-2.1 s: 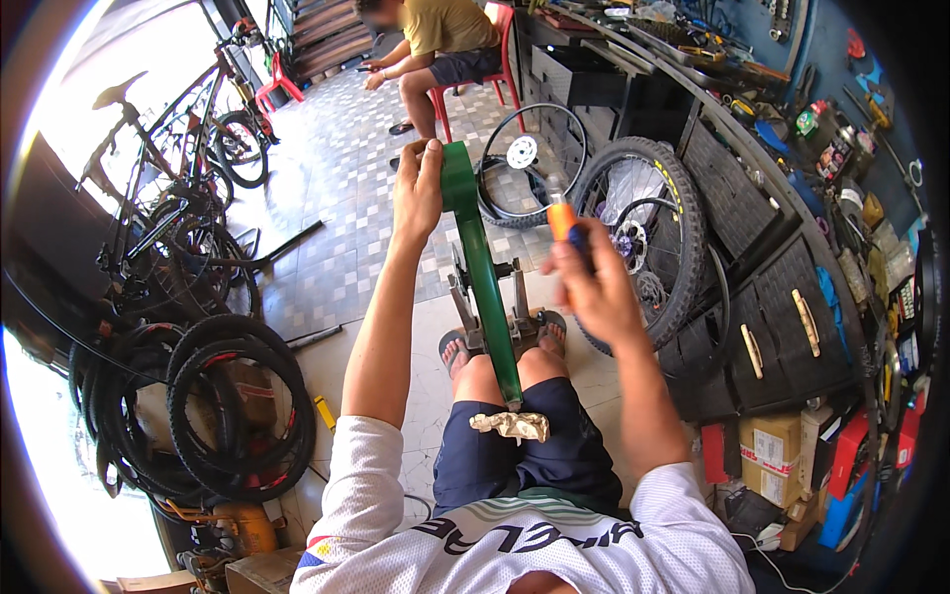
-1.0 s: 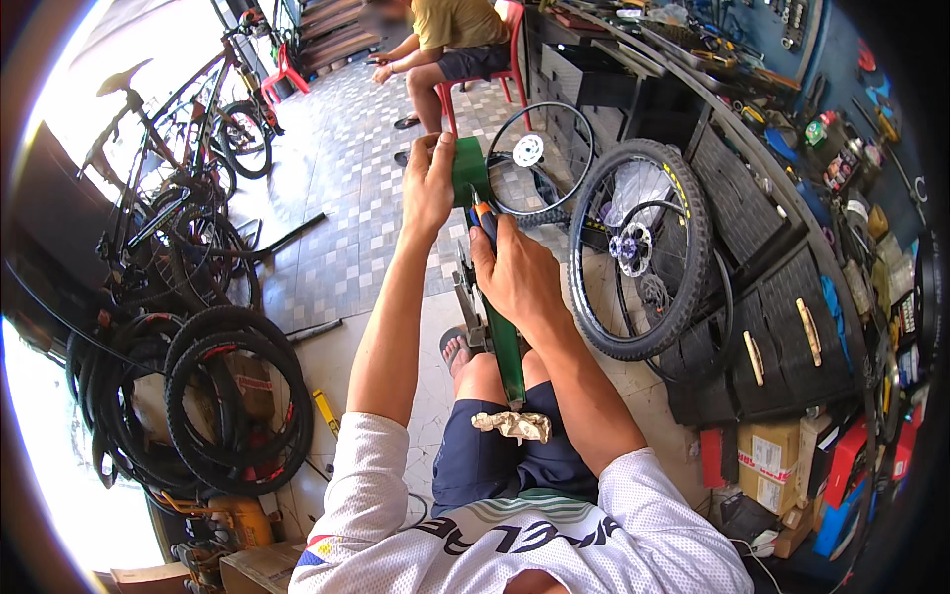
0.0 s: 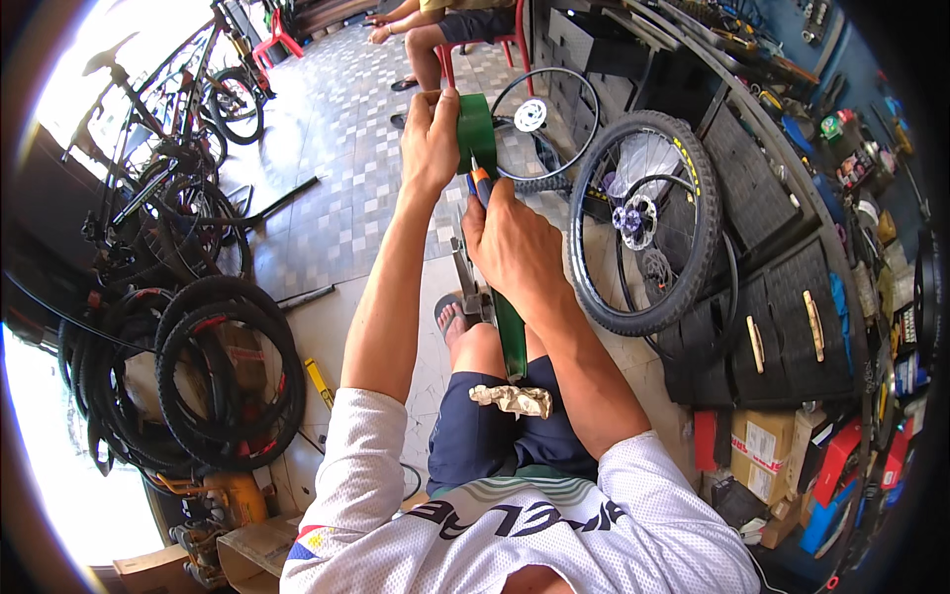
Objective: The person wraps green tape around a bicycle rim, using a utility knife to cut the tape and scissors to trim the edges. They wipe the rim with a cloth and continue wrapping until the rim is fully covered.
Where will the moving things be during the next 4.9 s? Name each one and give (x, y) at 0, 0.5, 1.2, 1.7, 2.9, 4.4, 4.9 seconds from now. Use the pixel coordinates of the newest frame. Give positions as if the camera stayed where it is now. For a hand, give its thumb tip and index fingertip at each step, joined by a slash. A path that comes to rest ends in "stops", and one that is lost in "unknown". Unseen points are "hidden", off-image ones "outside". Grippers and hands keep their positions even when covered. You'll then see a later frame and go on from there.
green tape roll: (473, 132) (481, 133) (482, 129) (453, 133) (436, 37) (460, 79) (459, 87)
orange and blue utility knife: (481, 186) (483, 193) (513, 202) (868, 225) (851, 235) stops
crumpled beige cloth: (511, 399) (511, 399) (511, 399) (511, 399) (570, 327) (536, 254) (537, 253)
bicycle wheel with green-taped rim: (500, 290) (500, 290) (500, 290) (500, 290) (500, 290) (494, 232) (494, 235)
left hand: (447, 90)/(447, 100) (457, 90)/(450, 99) (457, 89)/(457, 95) (418, 102)/(444, 111) (475, 63)/(466, 54) (481, 102)/(477, 87) (482, 111)/(475, 96)
right hand: (475, 201)/(501, 211) (480, 209)/(506, 217) (497, 220)/(523, 228) (859, 223)/(866, 232) (541, 334)/(552, 324) (503, 264)/(510, 258) (504, 264)/(511, 261)

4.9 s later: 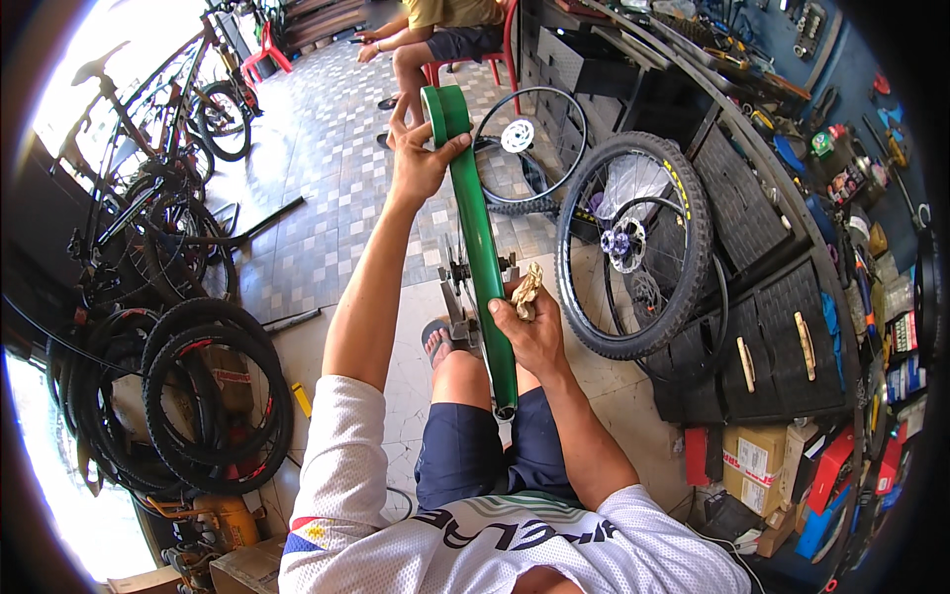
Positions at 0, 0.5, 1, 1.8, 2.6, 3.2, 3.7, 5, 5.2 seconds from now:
green tape roll: (445, 114) (440, 110) (437, 111) (445, 120) (436, 132) (423, 143) (428, 152) (436, 150) (435, 146)
crumpled beige cloth: (527, 291) (521, 284) hidden hidden hidden (534, 456) stops
left hand: (469, 140)/(462, 124) (464, 135)/(454, 131) (465, 129)/(460, 137) (468, 146)/(462, 144) (459, 164)/(454, 162) (445, 175)/(444, 177) (450, 182)/(448, 186) (457, 182)/(455, 179) (457, 182)/(453, 173)
right hand: (493, 302)/(500, 297) (490, 296)/(500, 276) (505, 324)/(503, 302) (472, 194)/(480, 194) (488, 355)/(496, 346) (713, 351)/(722, 327) (852, 255)/(859, 253) unknown

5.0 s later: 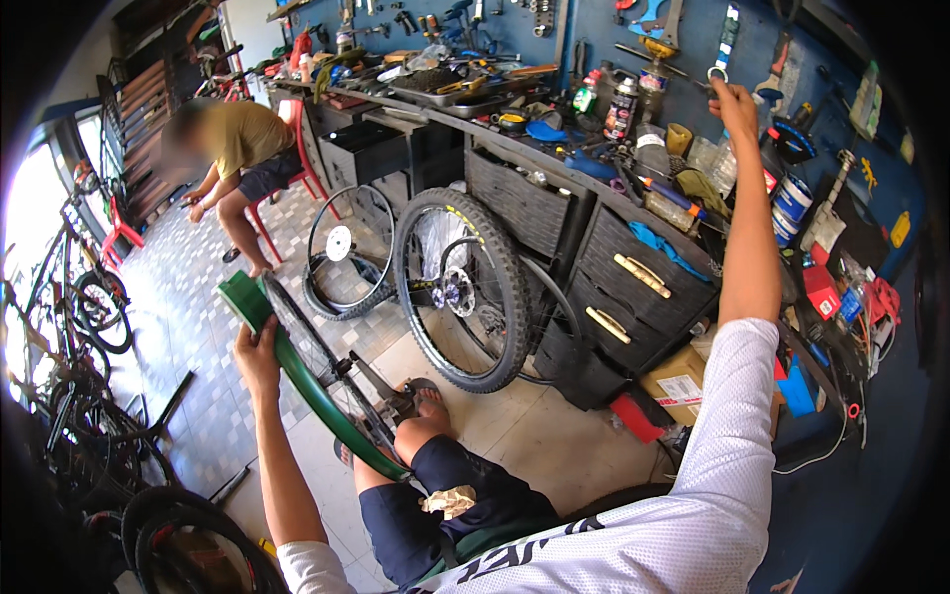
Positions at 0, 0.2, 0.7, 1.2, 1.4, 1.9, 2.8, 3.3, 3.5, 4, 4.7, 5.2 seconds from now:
black-handled scissors: (720, 92) (685, 62) (489, 378) (468, 344) (476, 416) (472, 442) (396, 304) (324, 304) (313, 309) (306, 311) (308, 308) (295, 318)
left hand: (269, 319)/(269, 316) (270, 319)/(268, 312) (273, 317)/(271, 311) (275, 315)/(274, 309) (269, 319)/(268, 312) (278, 312)/(275, 307) (265, 308)/(259, 290) (265, 308)/(261, 295) (264, 311)/(261, 297) (267, 309)/(260, 293) stops
right hand: (707, 75)/(713, 90) (721, 74)/(711, 85) (526, 361)/(503, 387) (514, 335)/(520, 373) (475, 404)/(487, 438) (471, 455)/(481, 435) (407, 326)/(395, 297) (344, 323)/(327, 291) (330, 321)/(311, 297) (325, 326)/(306, 303) (326, 326)/(311, 299) (318, 336)/(300, 307)

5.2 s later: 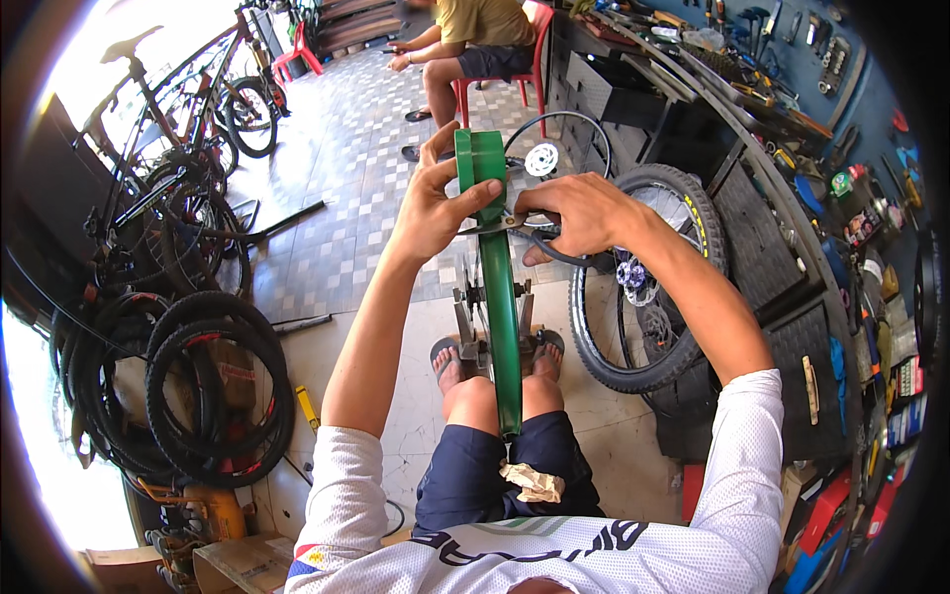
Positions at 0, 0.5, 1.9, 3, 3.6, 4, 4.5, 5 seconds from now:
green tape roll: (479, 162) (473, 142) (847, 253) (855, 260) stops
crumpled beige cloth: (533, 483) (533, 483) (533, 483) (533, 483) (519, 479) (555, 460) (575, 451) (584, 428)
black-handled scissors: (518, 224) (520, 218) (852, 294) hidden hidden hidden hidden hidden
left hand: (499, 190)/(495, 169) (493, 177)/(489, 153) (379, 403)/(385, 394) (493, 227)/(483, 233) (487, 243)/(489, 239) (505, 311)/(493, 302) (495, 305)/(494, 312) (491, 342)/(486, 332)
right hand: (536, 260)/(529, 215) (536, 256)/(531, 210) (862, 248)/(864, 269) (611, 421)/(616, 411) (522, 491)/(527, 477) (553, 474)/(564, 464) (572, 459)/(582, 454) (579, 438)/(584, 422)

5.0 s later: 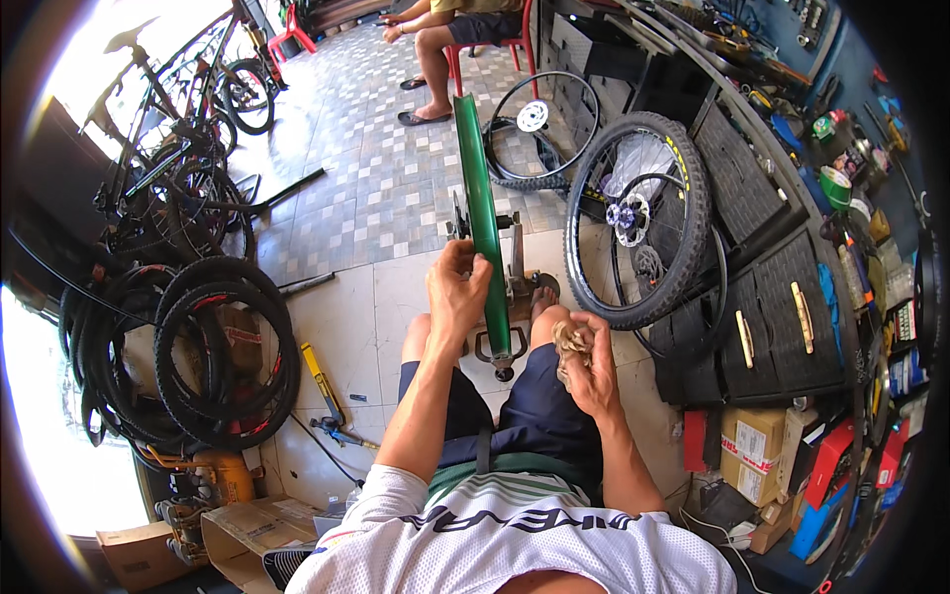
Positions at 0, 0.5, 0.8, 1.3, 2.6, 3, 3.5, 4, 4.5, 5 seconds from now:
crumpled beige cloth: (573, 342) (559, 309) (522, 290) (503, 295) (490, 219) (483, 175) (498, 208) (492, 235) (491, 231) (489, 227)
left hand: (478, 255)/(475, 249) (448, 231)/(475, 242) (446, 226)/(476, 230) (455, 164)/(477, 193) (473, 229)/(495, 240) (486, 295)/(501, 288) (456, 219)/(461, 202) (477, 190)/(477, 180) (482, 317)/(495, 306) (459, 172)/(463, 145)
right hand: (567, 347)/(571, 332) (546, 299)/(542, 297) (520, 290)/(514, 277) (501, 299)/(509, 290) (487, 222)/(498, 218) (477, 181)/(492, 175) (484, 209)/(496, 205) (486, 234)/(496, 234) (469, 151)/(483, 148) (487, 225)/(497, 225)

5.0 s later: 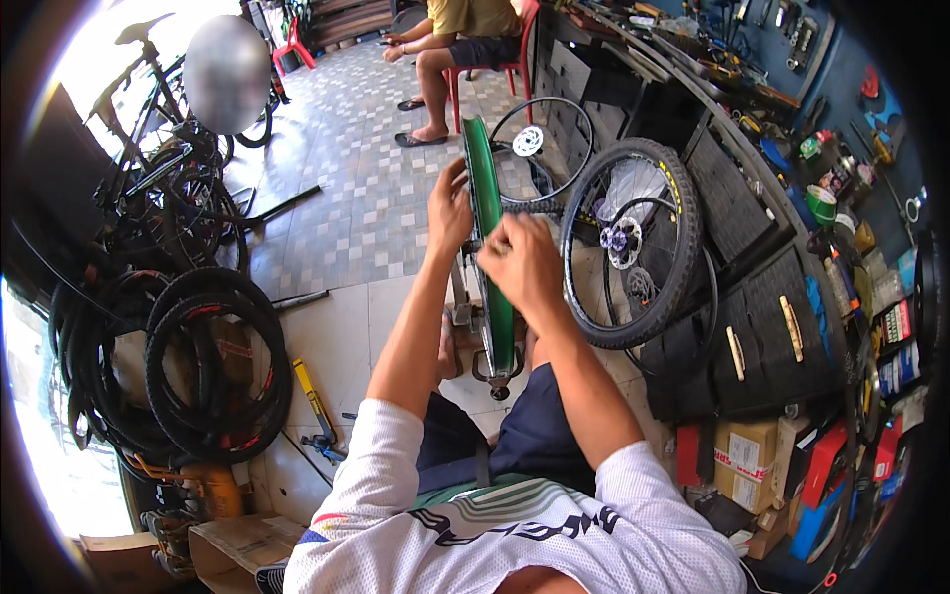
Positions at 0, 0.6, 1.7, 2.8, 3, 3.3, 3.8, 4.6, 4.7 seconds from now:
crumpled beige cloth: (499, 247) (494, 172) (500, 275) (495, 233) (510, 311) (506, 255) (504, 298) (500, 365) (499, 366)
left hand: (465, 194)/(470, 168) (486, 276)/(500, 257) (484, 167)/(489, 161) (453, 229)/(460, 214) (477, 170)/(478, 156) (485, 216)/(489, 196) (480, 382)/(500, 366) (497, 343)/(491, 322) (491, 342)/(488, 325)
right hand: (495, 245)/(505, 246) (482, 184)/(497, 180) (493, 268)/(504, 268) (490, 234)/(502, 231) (498, 302)/(509, 304) (492, 252)/(504, 252) (470, 148)/(484, 145) (500, 334)/(507, 331) (500, 336)/(505, 333)

